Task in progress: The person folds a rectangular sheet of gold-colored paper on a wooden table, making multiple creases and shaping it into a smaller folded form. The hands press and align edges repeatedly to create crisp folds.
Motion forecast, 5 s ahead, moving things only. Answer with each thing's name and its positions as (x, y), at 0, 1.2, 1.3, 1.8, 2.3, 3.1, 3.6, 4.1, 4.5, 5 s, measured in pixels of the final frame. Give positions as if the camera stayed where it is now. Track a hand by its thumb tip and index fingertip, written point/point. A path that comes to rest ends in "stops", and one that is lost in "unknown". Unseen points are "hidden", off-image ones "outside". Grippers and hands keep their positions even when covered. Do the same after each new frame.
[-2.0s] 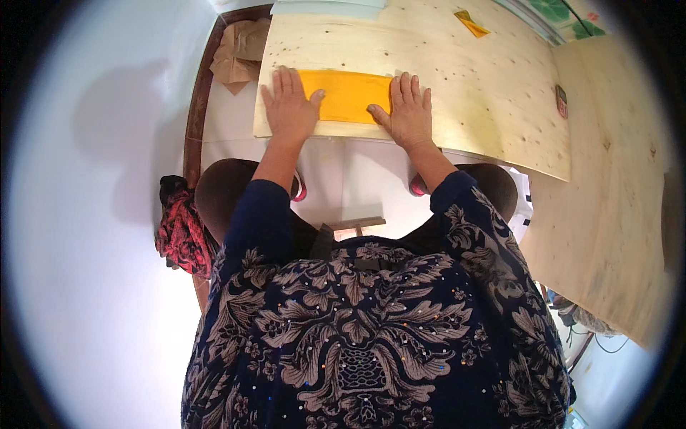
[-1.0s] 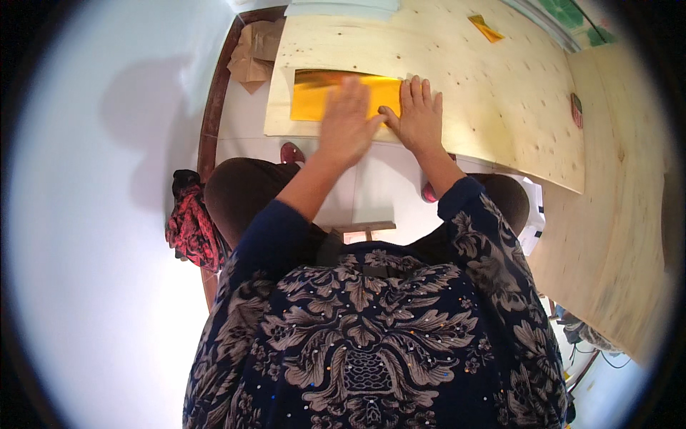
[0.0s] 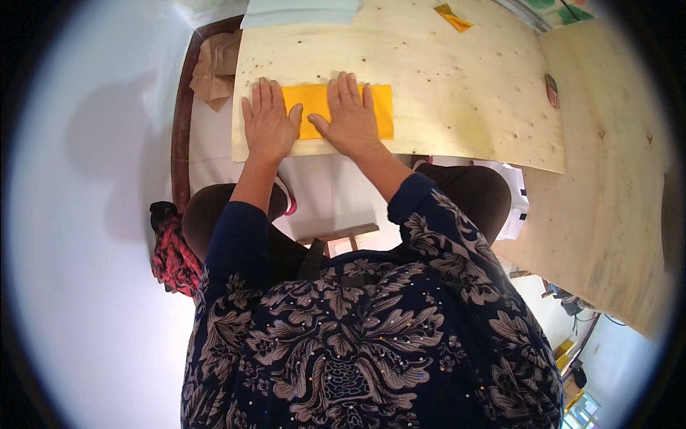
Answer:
gold foil paper sheet: (327, 112) (329, 110) (327, 110) (322, 110) (332, 130) (439, 250) (450, 289) (445, 228) (460, 233) (453, 232)
left hand: (296, 107)/(271, 82) (300, 105)/(271, 80) (298, 105)/(269, 81) (296, 106)/(268, 81) (344, 159)/(357, 136) (414, 218)/(405, 163) (472, 261)/(472, 246) (436, 150)/(444, 138) (116, 89)/(156, 48) (163, 140)/(179, 107)
right hand: (313, 116)/(335, 81) (370, 123)/(389, 92) (387, 123)/(410, 97) (340, 120)/(355, 89) (381, 172)/(400, 140) (489, 223)/(480, 209) (466, 257)/(471, 243) (477, 233)/(479, 225) (531, 265)/(536, 247) (553, 248)/(552, 237)

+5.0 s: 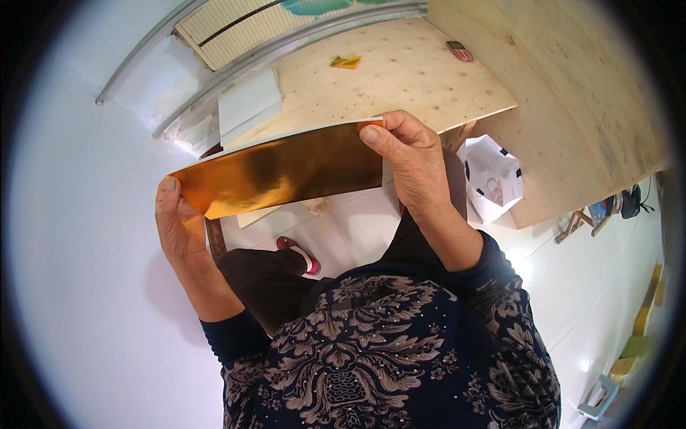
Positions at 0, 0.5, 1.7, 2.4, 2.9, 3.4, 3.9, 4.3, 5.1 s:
gold foil paper sheet: (279, 169) (283, 171) (282, 166) (295, 170) (298, 166) (297, 167) (295, 166) (291, 170) (290, 171)
left hand: (172, 180)/(178, 173) (180, 177)/(186, 172) (197, 178)/(199, 172) (254, 176)/(250, 179) (267, 176)/(261, 177) (282, 168)/(255, 169) (283, 167)/(256, 167) (280, 172)/(257, 169) (290, 160)/(264, 155)
right hand: (362, 130)/(365, 126) (371, 126)/(371, 129) (348, 109)/(347, 117) (320, 137)/(326, 135) (317, 137)/(321, 136) (307, 164)/(319, 136) (336, 126)/(348, 100) (283, 166)/(284, 146) (312, 158)/(311, 137)

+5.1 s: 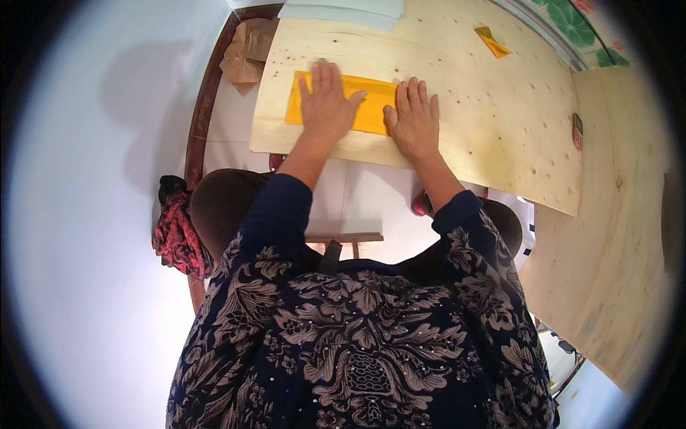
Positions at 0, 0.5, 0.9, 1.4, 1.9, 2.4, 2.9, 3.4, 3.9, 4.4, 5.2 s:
gold foil paper sheet: (352, 104) (334, 127) (337, 128) (337, 125) (349, 116) (351, 119) (349, 109) (352, 112) (350, 109) (352, 111) (369, 110)
left hand: (361, 92)/(331, 62) (332, 115)/(306, 80) (330, 96)/(310, 68) (305, 115)/(282, 79) (350, 160)/(367, 138) (365, 173)/(378, 163) (367, 137)/(363, 139) (369, 128)/(365, 128) (371, 121)/(365, 122) (367, 121)/(362, 119) (368, 108)/(368, 106)
right hand: (388, 109)/(404, 85) (358, 145)/(383, 114) (359, 140)/(384, 113) (360, 139)/(383, 111) (382, 147)/(404, 123) (390, 168)/(401, 139) (407, 176)/(405, 150) (410, 160)/(413, 156) (411, 158)/(415, 155) (414, 166)/(422, 150) (411, 160)/(421, 130)

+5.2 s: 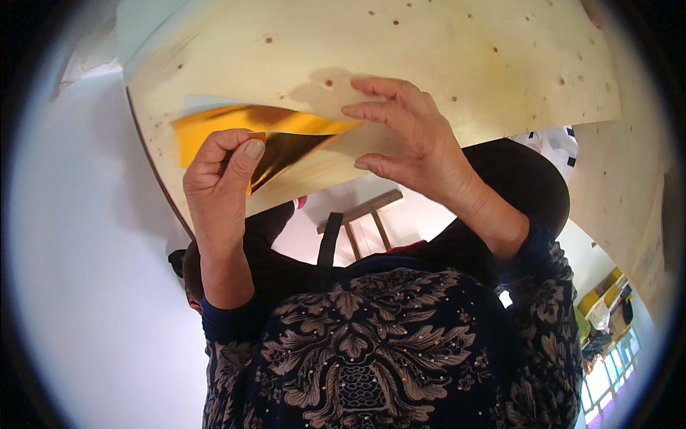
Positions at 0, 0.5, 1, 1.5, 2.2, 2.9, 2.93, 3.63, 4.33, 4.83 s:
gold foil paper sheet: (257, 139) (283, 327) outside outside (390, 407) (288, 172) (286, 172) (291, 134) (303, 130) (297, 126)
left hand: (253, 140)/(254, 133) (142, 306)/(139, 285) outside outside (367, 421)/(343, 407) (211, 137)/(220, 110) (207, 132)/(216, 108) (233, 73)/(214, 62) (279, 92)/(231, 68) (255, 102)/(198, 89)
right hand: (360, 161)/(350, 115) (389, 360)/(373, 318) (429, 422)/(442, 405) outside/(452, 426) outside/(427, 413) (278, 66)/(284, 74) (276, 64)/(282, 72) (284, 40)/(294, 42) (297, 31)/(311, 25) (291, 31)/(309, 14)

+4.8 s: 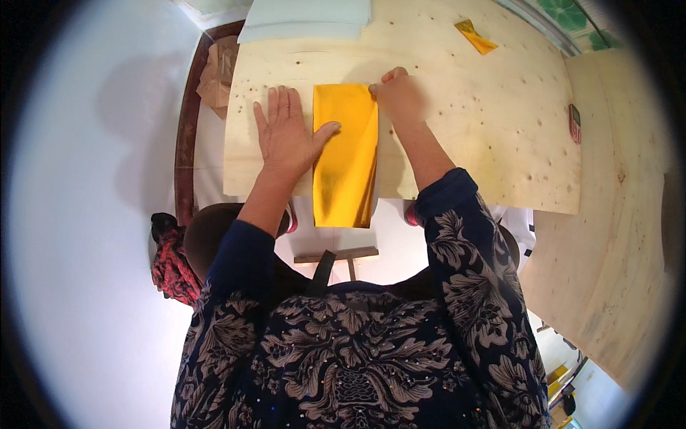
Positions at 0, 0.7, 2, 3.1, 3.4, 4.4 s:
gold foil paper sheet: (345, 153) (342, 150) (317, 129) (352, 318) (362, 375) (336, 365)
left hand: (333, 120)/(299, 87) (339, 114)/(331, 81) (298, 101)/(282, 71) (303, 295)/(316, 257) (322, 366)/(309, 330) (327, 414)/(317, 382)
right hand: (371, 88)/(387, 83) (365, 87)/(380, 80) (337, 111)/(335, 85) (381, 355)/(402, 290) (405, 367)/(411, 350) (386, 338)/(399, 328)

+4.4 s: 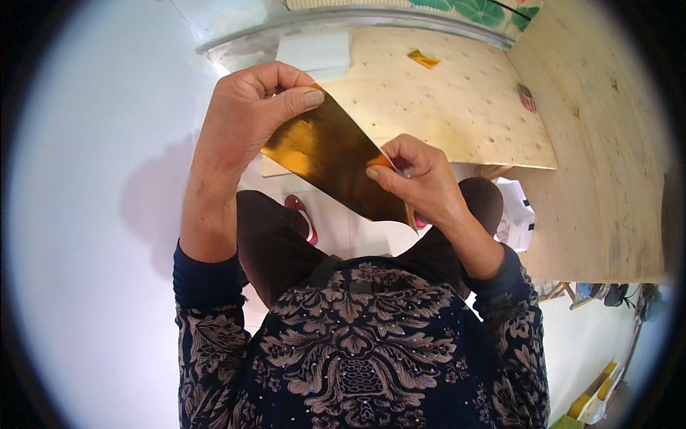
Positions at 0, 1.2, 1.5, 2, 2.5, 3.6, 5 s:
gold foil paper sheet: (332, 156) (334, 117) (360, 131) (380, 173) (382, 161) (340, 76) (318, 118)
left hand: (319, 98)/(317, 98) (221, 74)/(234, 70) (245, 87)/(238, 78) (396, 137)/(390, 126) (401, 112)/(397, 107) (276, 85)/(282, 79) (333, 136)/(329, 136)
right hand: (370, 171)/(378, 166) (430, 141)/(438, 137) (425, 123)/(428, 120) (406, 144)/(412, 143) (416, 137)/(422, 132) (380, 97)/(382, 91) (355, 129)/(362, 131)

